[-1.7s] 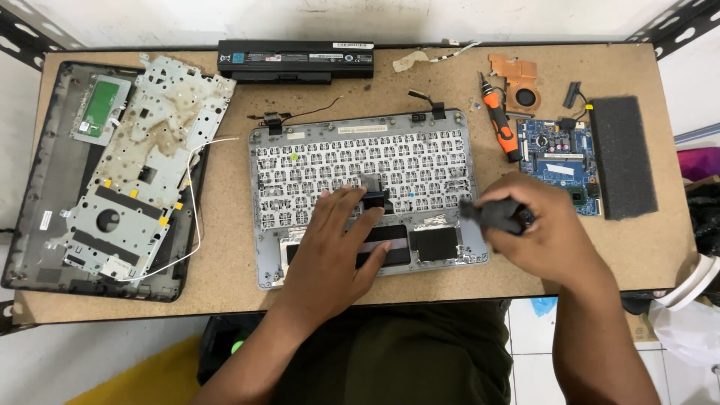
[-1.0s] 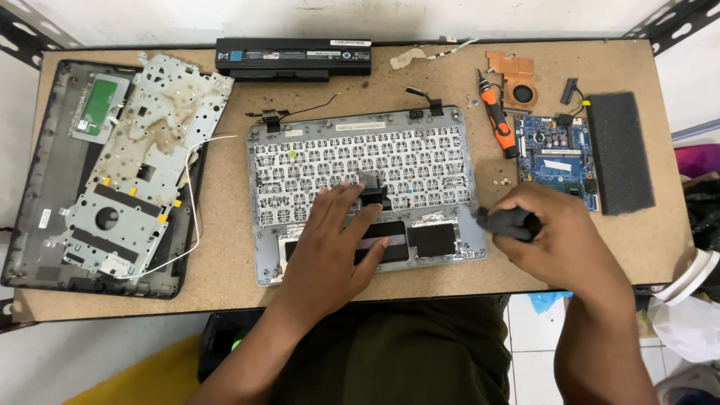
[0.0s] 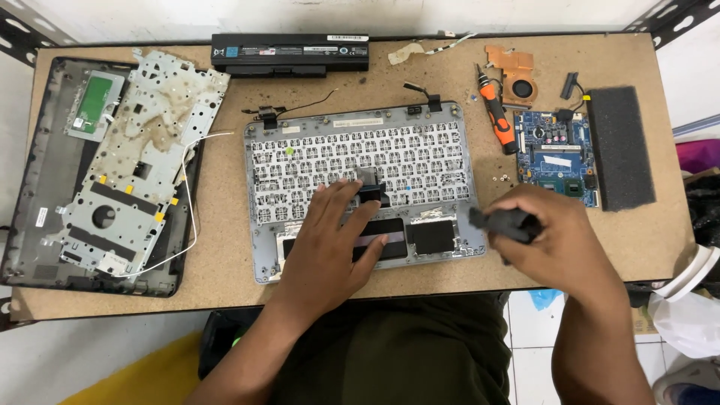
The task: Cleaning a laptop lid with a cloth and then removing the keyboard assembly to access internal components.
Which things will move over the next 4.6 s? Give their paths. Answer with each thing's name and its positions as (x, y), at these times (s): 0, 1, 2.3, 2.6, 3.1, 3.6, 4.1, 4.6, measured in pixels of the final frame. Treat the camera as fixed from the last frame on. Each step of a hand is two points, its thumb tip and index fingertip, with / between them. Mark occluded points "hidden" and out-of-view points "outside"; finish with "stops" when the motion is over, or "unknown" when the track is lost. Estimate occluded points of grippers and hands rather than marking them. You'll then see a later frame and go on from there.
dark gray cleaning cloth: (507, 224) (467, 276) (448, 273) (456, 275) (481, 264) (451, 280) (448, 275) (453, 273)
right hand: (496, 238)/(488, 222) (456, 281)/(444, 265) (460, 286)/(439, 255) (464, 280)/(440, 254) (476, 268)/(450, 253) (456, 282)/(438, 259) (461, 283)/(439, 256) (467, 280)/(439, 258)

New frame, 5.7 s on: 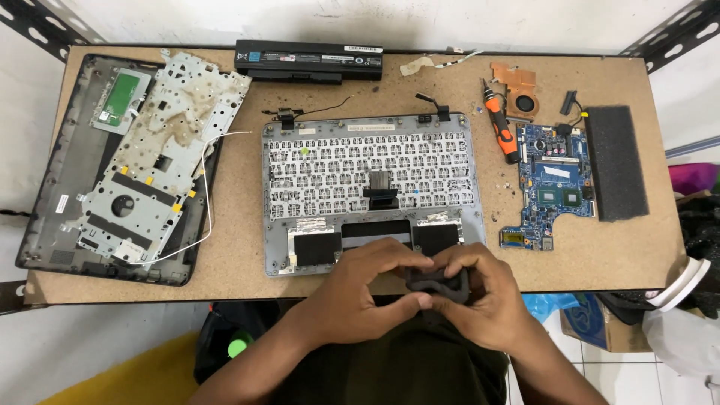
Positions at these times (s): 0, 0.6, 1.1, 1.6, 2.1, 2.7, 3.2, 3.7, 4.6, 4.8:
dark gray cleaning cloth: (438, 285) (437, 282) (438, 296) (436, 288) (450, 280) (509, 112) (491, 117) (508, 116) (500, 126) (502, 130)
left hand: (427, 297)/(432, 265) (422, 280)/(426, 262) (425, 284)/(431, 280) (424, 289)/(415, 283) (433, 297)/(422, 293) (430, 281)/(430, 276) stops
right hand: (426, 298)/(449, 274) (445, 283)/(450, 267) (459, 286)/(443, 298) (458, 306)/(443, 302) (441, 292)/(451, 261) (496, 120)/(508, 101) (478, 127)/(486, 109) (484, 123)/(491, 112) (481, 134)/(488, 124) (482, 137)/(489, 128)

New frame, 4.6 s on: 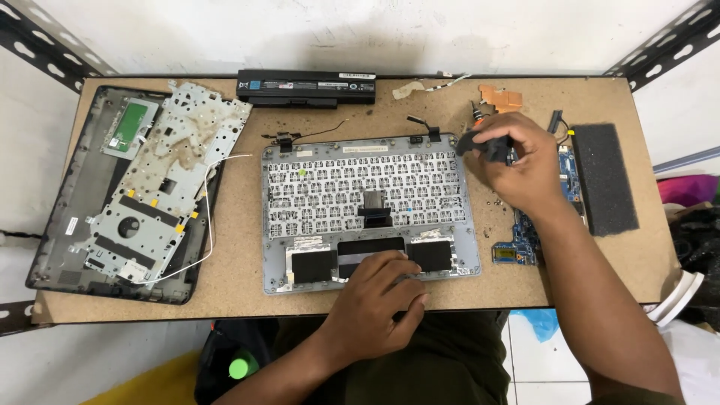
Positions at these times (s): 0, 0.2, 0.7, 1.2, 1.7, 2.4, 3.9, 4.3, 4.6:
dark gray cleaning cloth: (486, 146) (488, 150) (496, 144) (453, 145) (447, 137) (448, 135) (436, 131) (432, 134) (451, 118)
right hand: (469, 154)/(474, 145) (470, 156)/(476, 149) (495, 149)/(483, 148) (473, 152)/(449, 156) (474, 144)/(447, 143) (471, 148)/(447, 139) (463, 143)/(434, 143) (460, 147)/(430, 145) (469, 134)/(441, 127)

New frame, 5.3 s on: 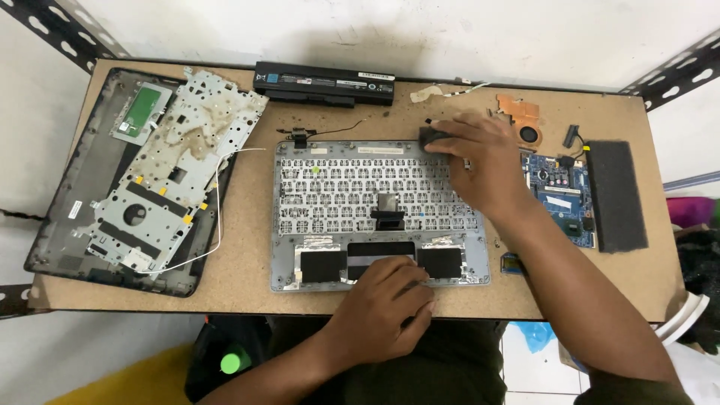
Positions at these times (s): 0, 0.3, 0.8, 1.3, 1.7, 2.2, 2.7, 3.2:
dark gray cleaning cloth: (433, 137) (427, 141) (451, 130) (455, 139) (458, 139) (471, 141) (475, 169) (437, 232)
left hand: (433, 304)/(431, 299) (434, 304)/(431, 299) (433, 304)/(431, 299) (433, 305)/(431, 299) (433, 305)/(431, 299) (434, 306)/(430, 300) (420, 306)/(415, 305) (346, 232)/(345, 223)
right hand: (451, 156)/(428, 149) (450, 159)/(426, 151) (473, 146)/(447, 140) (484, 151)/(453, 151) (484, 153)/(457, 150) (481, 151)/(464, 135) (477, 174)/(491, 153) (439, 236)/(418, 234)

